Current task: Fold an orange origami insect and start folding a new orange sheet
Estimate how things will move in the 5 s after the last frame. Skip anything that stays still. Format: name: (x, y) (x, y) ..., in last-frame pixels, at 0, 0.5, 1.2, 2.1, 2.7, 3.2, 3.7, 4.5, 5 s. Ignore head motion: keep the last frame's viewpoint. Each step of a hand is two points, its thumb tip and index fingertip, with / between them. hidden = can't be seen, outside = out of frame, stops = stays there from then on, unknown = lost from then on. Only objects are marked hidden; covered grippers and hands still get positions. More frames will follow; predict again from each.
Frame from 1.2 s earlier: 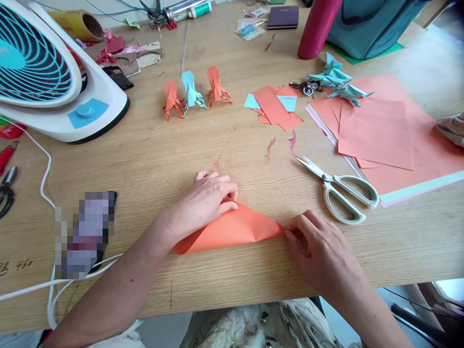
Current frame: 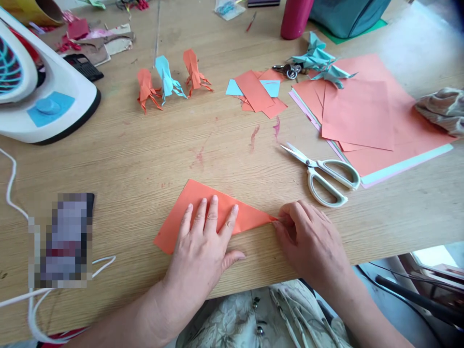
folded orange paper sheet: (203, 209) (203, 209) (202, 209) (199, 210) (197, 209) (196, 209) (197, 210) (199, 211) (193, 212)
right hand: (282, 221)/(284, 225) (284, 241)/(271, 219) (283, 240)/(273, 220) (285, 244)/(270, 222) (280, 245)/(266, 220) (277, 240)/(263, 218) (278, 239)/(262, 216) (278, 239)/(260, 217) (274, 236)/(259, 218)

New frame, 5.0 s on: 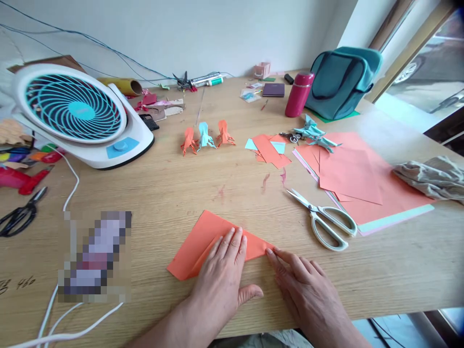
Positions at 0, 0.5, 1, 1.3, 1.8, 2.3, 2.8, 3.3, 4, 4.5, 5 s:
left hand: (260, 289)/(245, 239) (265, 287)/(258, 249) (255, 259)/(255, 248) (258, 255)/(256, 246) (257, 259)/(254, 248) (261, 253)/(253, 247) (261, 249)/(252, 246) (259, 250)/(252, 246) (251, 253)/(248, 244) (249, 253)/(250, 248) (249, 251)/(250, 249)
right hand: (283, 273)/(269, 253) (284, 273)/(265, 255) (283, 272)/(262, 254) (283, 273)/(265, 256) (282, 274)/(267, 255) (283, 273)/(271, 252) (283, 274)/(270, 254) (284, 273)/(270, 254) (283, 273)/(269, 254) (270, 274)/(259, 259) (264, 278)/(253, 257)

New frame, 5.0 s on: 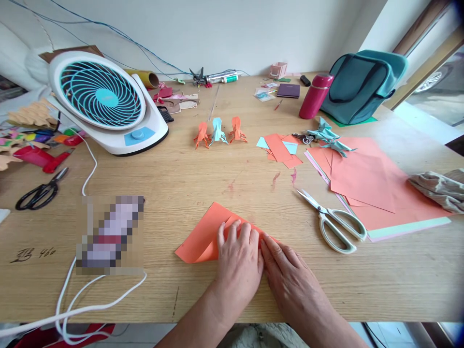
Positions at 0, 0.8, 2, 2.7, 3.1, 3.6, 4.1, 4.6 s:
left hand: (256, 244)/(256, 242) (247, 249)/(251, 244) (244, 251)/(248, 246) (244, 251)/(248, 242) (239, 253)/(247, 244) (246, 274)/(248, 255) (249, 278)/(248, 255) (259, 302)/(258, 253)
right hand: (269, 271)/(259, 251) (266, 271)/(260, 245) (263, 251)/(253, 245) (260, 254)/(242, 237) (263, 255)/(243, 236) (260, 255)/(245, 237) (258, 248)/(242, 230) (258, 243)/(242, 228)

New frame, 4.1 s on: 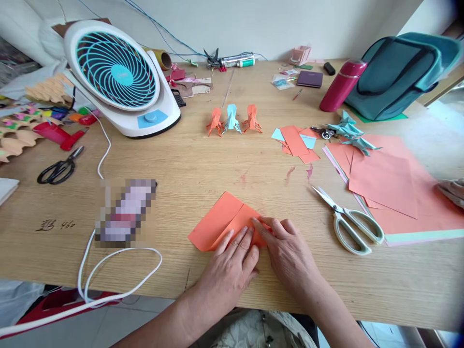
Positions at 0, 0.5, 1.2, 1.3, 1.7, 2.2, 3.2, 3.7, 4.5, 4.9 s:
left hand: (258, 267)/(258, 246) (266, 290)/(269, 245) (258, 292)/(257, 248) (256, 292)/(255, 248) (248, 289)/(251, 248) (244, 287)/(247, 248) (238, 285)/(240, 249) (234, 287)/(235, 249) (226, 288)/(226, 251) (220, 287)/(220, 251)
right hand: (268, 240)/(252, 221) (269, 235)/(253, 219) (270, 235)/(253, 219) (271, 235)/(252, 219) (272, 236)/(252, 218) (274, 236)/(253, 218) stops

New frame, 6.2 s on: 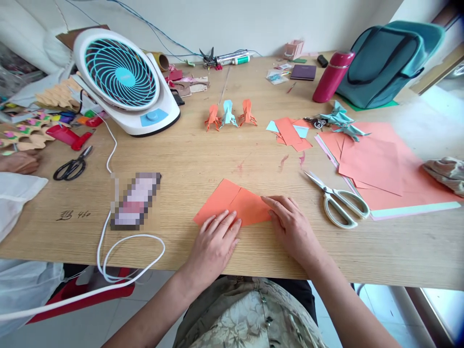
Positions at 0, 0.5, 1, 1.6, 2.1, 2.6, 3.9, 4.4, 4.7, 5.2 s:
folded orange paper sheet: (231, 204) (236, 197) (239, 185) (235, 172) (236, 174) (227, 170) (245, 163) (245, 160) (240, 160) (240, 165)
left hand: (236, 237)/(242, 222) (236, 219)/(243, 215) (239, 205)/(243, 207) (247, 187)/(249, 191) (245, 187)/(249, 191) (233, 179)/(237, 182) (224, 171)/(225, 176) (219, 168)/(220, 172) (217, 169)/(222, 163) (223, 172)/(232, 169)
right hand: (272, 212)/(258, 198) (272, 217)/(262, 202) (266, 217)/(258, 203) (258, 191)/(258, 195) (261, 192)/(259, 196) (276, 180)/(273, 183) (303, 167)/(299, 170) (294, 172)/(292, 177) (284, 177)/(283, 183) (276, 185)/(271, 186)

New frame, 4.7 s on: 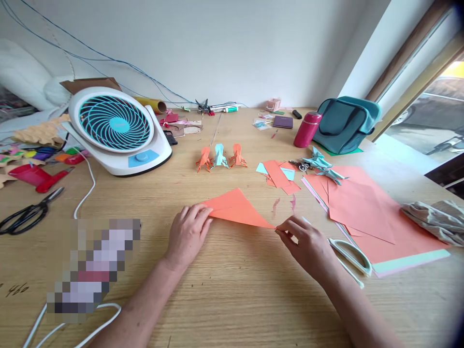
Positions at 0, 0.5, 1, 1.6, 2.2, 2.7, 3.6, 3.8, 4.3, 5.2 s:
folded orange paper sheet: (233, 208) (234, 216) (231, 221) (255, 240) (244, 252) (245, 252) (243, 242) (242, 242) (239, 240) (270, 296)
left hand: (209, 218)/(214, 211) (215, 222)/(224, 219) (206, 219)/(221, 212) (218, 241)/(242, 238) unknown
right hand: (280, 228)/(279, 234) (274, 243)/(269, 245) (281, 249)/(277, 251) (275, 229)/(256, 225) (262, 240)/(257, 228) (249, 252)/(247, 223) (262, 239)/(258, 228) (262, 239)/(258, 229) (265, 234)/(265, 230) (265, 246)/(258, 242)

